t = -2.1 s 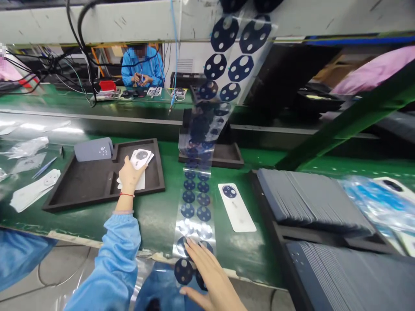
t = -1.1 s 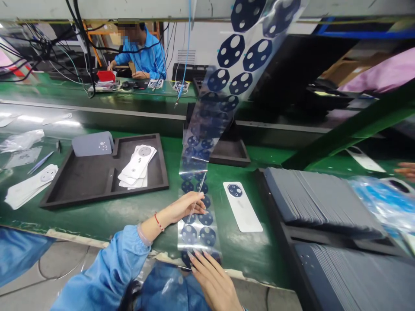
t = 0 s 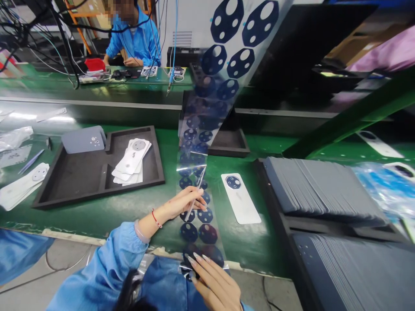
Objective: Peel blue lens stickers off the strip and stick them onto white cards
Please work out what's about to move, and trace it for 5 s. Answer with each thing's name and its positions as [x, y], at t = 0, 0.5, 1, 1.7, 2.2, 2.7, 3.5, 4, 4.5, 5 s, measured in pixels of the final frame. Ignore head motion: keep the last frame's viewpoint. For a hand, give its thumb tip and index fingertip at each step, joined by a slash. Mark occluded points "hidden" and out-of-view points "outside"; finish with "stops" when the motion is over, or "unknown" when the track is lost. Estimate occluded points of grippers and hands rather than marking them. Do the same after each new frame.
white card: [198, 186] [197, 192] [197, 197] [199, 199] [198, 199] [198, 199] [198, 198] [197, 199] [195, 196] [196, 205]
blue lens sticker: [195, 262] [230, 229] [202, 181] [200, 184] [200, 184] [199, 184] [199, 184] [198, 185] [196, 184] [199, 188]
clear strip of blue stickers: [196, 145] [194, 130] [202, 135] stops
left hand: [203, 189]/[203, 193] [206, 193]/[192, 187] [204, 194]/[193, 187] [205, 198]/[198, 183] [205, 198]/[198, 183] [204, 198]/[198, 184] [204, 199]/[198, 184] [200, 197]/[198, 185] [194, 188]/[193, 184] [203, 194]/[195, 189]
right hand: [198, 284]/[191, 283] [242, 224]/[248, 229] [205, 180]/[212, 180] [201, 186]/[212, 182] [201, 185]/[210, 182] [201, 184]/[211, 182] [201, 184]/[210, 183] [200, 184]/[208, 184] [196, 191]/[203, 184] [202, 182]/[199, 183]

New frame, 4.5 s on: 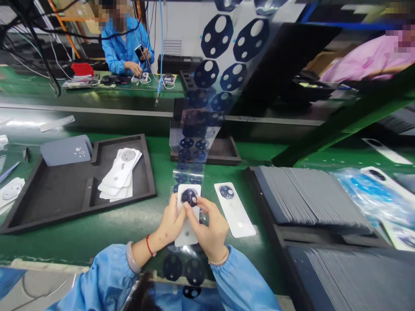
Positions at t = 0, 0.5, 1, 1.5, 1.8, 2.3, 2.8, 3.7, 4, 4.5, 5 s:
white card: [188, 214] [189, 223] [202, 214] [237, 215] stops
white card: [122, 168] [122, 168] [122, 168] [123, 169] [123, 165] [112, 159] [168, 192] [187, 213] stops
blue lens sticker: [189, 198] [192, 202] [203, 190] [230, 195] stops
blue lens sticker: hidden hidden [191, 297] [191, 297] [191, 297] outside [217, 237] [187, 195] stops
left hand: [187, 203]/[186, 197] [197, 209]/[189, 203] [181, 198]/[181, 187] [133, 173]/[118, 164] [131, 169]/[111, 160] [124, 165]/[100, 157] [173, 188]/[163, 180] [184, 203]/[184, 196] stops
right hand: [189, 206]/[197, 198] [195, 197]/[192, 197] [208, 211]/[211, 198] [202, 257]/[202, 229] [193, 301]/[186, 279] outside [213, 225]/[218, 222] [190, 193]/[196, 198] stops

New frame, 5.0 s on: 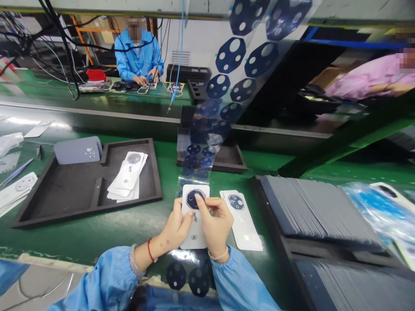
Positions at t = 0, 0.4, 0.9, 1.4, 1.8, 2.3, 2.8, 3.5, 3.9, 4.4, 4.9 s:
white card: [194, 217] [191, 221] [190, 225] [195, 223] [239, 224] [245, 224] stops
white card: [128, 171] [128, 171] [128, 171] [128, 171] [127, 174] [127, 168] [173, 179] [190, 214] [192, 217] stops
blue lens sticker: [196, 200] [192, 202] [193, 205] [195, 200] [232, 204] stops
blue lens sticker: hidden hidden hidden hidden hidden hidden [178, 278] [204, 200] [196, 200] stops
left hand: [192, 210]/[190, 201] [185, 207]/[186, 208] [195, 212]/[187, 208] [192, 206]/[188, 209] [143, 171]/[133, 164] [137, 171]/[114, 161] [177, 189]/[179, 179] [193, 202]/[186, 201] [190, 206]/[191, 199] stops
right hand: [198, 197]/[202, 204] [193, 202]/[197, 210] [195, 196]/[194, 200] [199, 201]/[196, 208] [241, 199]/[250, 195] [180, 283]/[179, 255] [184, 283]/[176, 267] [206, 197]/[213, 202] [198, 197]/[204, 202] stops

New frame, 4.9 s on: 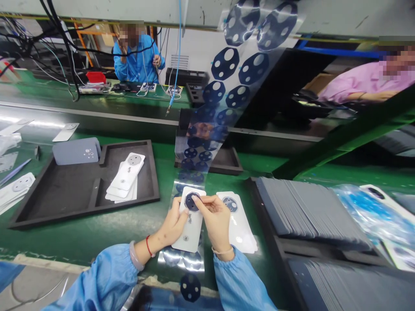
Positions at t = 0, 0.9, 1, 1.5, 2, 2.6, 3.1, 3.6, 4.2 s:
white card: [189, 219] [187, 224] [187, 224] [178, 225] [227, 220] [240, 223] stops
white card: [128, 172] [128, 172] [128, 172] [128, 172] [131, 170] [129, 167] [194, 199] [187, 208] [187, 217]
blue lens sticker: [193, 201] [189, 204] [189, 204] [179, 204] [221, 197] [234, 205] stops
blue lens sticker: [190, 287] [190, 287] [190, 287] [190, 287] [190, 287] [190, 287] [190, 292] outside [193, 199]
clear strip of blue stickers: [198, 154] [198, 154] [198, 154] [198, 154] [198, 154] [198, 154] [200, 162] [201, 157] [201, 157]
left hand: [188, 208]/[188, 202] [193, 212]/[184, 208] [191, 209]/[184, 207] [179, 196]/[175, 200] [143, 169]/[126, 160] [139, 171]/[116, 160] [188, 216]/[193, 204] [194, 215]/[187, 204] [189, 208]/[188, 199]
right hand: [194, 198]/[199, 202] [198, 197]/[196, 195] [198, 196]/[194, 193] [170, 241]/[192, 201] [218, 239]/[236, 215] [192, 286]/[189, 264] [206, 302]/[187, 289] outside [192, 198]/[194, 198]

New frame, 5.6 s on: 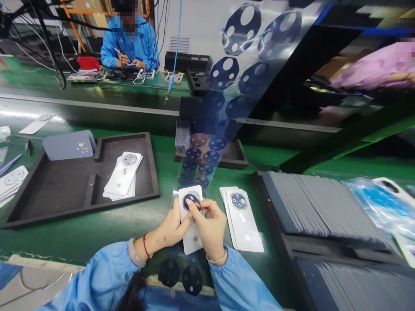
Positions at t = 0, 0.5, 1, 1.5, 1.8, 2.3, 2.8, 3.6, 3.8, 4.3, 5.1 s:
white card: [193, 220] [191, 218] [187, 226] [183, 211] [247, 218] [255, 223] stops
white card: [123, 173] [123, 173] [123, 173] [123, 173] [126, 169] [125, 167] [142, 170] [180, 207] [184, 212] stops
blue lens sticker: [192, 202] [189, 201] [189, 202] [182, 191] [241, 193] [246, 199] stops
blue lens sticker: hidden hidden hidden hidden hidden [169, 271] [170, 272] [209, 217] [188, 195] stops
left hand: [193, 213]/[190, 202] [187, 210]/[187, 200] [186, 202]/[188, 197] [178, 194]/[183, 188] [137, 166]/[124, 157] [134, 171]/[116, 159] [153, 172]/[133, 157] [184, 196]/[177, 192] [185, 201]/[183, 194] [186, 206]/[185, 195] [187, 206]/[186, 194]
right hand: [190, 201]/[194, 207] [186, 203]/[209, 185] [194, 199]/[190, 190] [179, 223]/[194, 196] [234, 225]/[255, 205] [167, 273]/[167, 243] [172, 269]/[170, 273] [207, 208]/[210, 212] [192, 195]/[203, 193] [191, 199]/[201, 196] [190, 199]/[200, 197]

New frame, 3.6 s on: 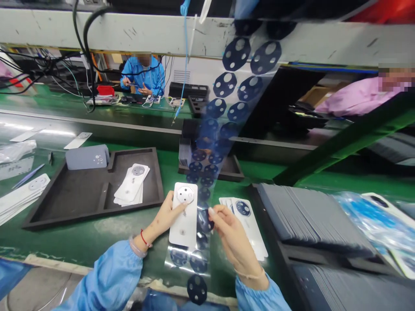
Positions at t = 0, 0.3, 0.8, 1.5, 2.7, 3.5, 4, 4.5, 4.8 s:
white card: [184, 214] [188, 219] [190, 221] [190, 221] [188, 222] [186, 226] [240, 228] [242, 224] [242, 224]
white card: [132, 182] [132, 182] [132, 182] [132, 182] [132, 182] [132, 182] [135, 176] [134, 175] [142, 170]
blue lens sticker: [210, 219] [192, 200] [193, 203] [192, 203] [190, 203] [190, 207] [233, 207] stops
left hand: [188, 201]/[182, 199] [189, 206]/[187, 201] [189, 211]/[189, 202] [191, 212]/[190, 201] [189, 210]/[186, 206] [185, 205]/[185, 207] [146, 177]/[134, 170] [142, 180]/[125, 170] [152, 176]/[133, 164]
right hand: [208, 210]/[211, 215] [195, 200]/[205, 199] [194, 204]/[203, 203] [194, 204]/[203, 203] [192, 205]/[207, 195] [188, 213]/[192, 192] [245, 211]/[247, 206] [191, 293]/[191, 263] [195, 291]/[197, 290]

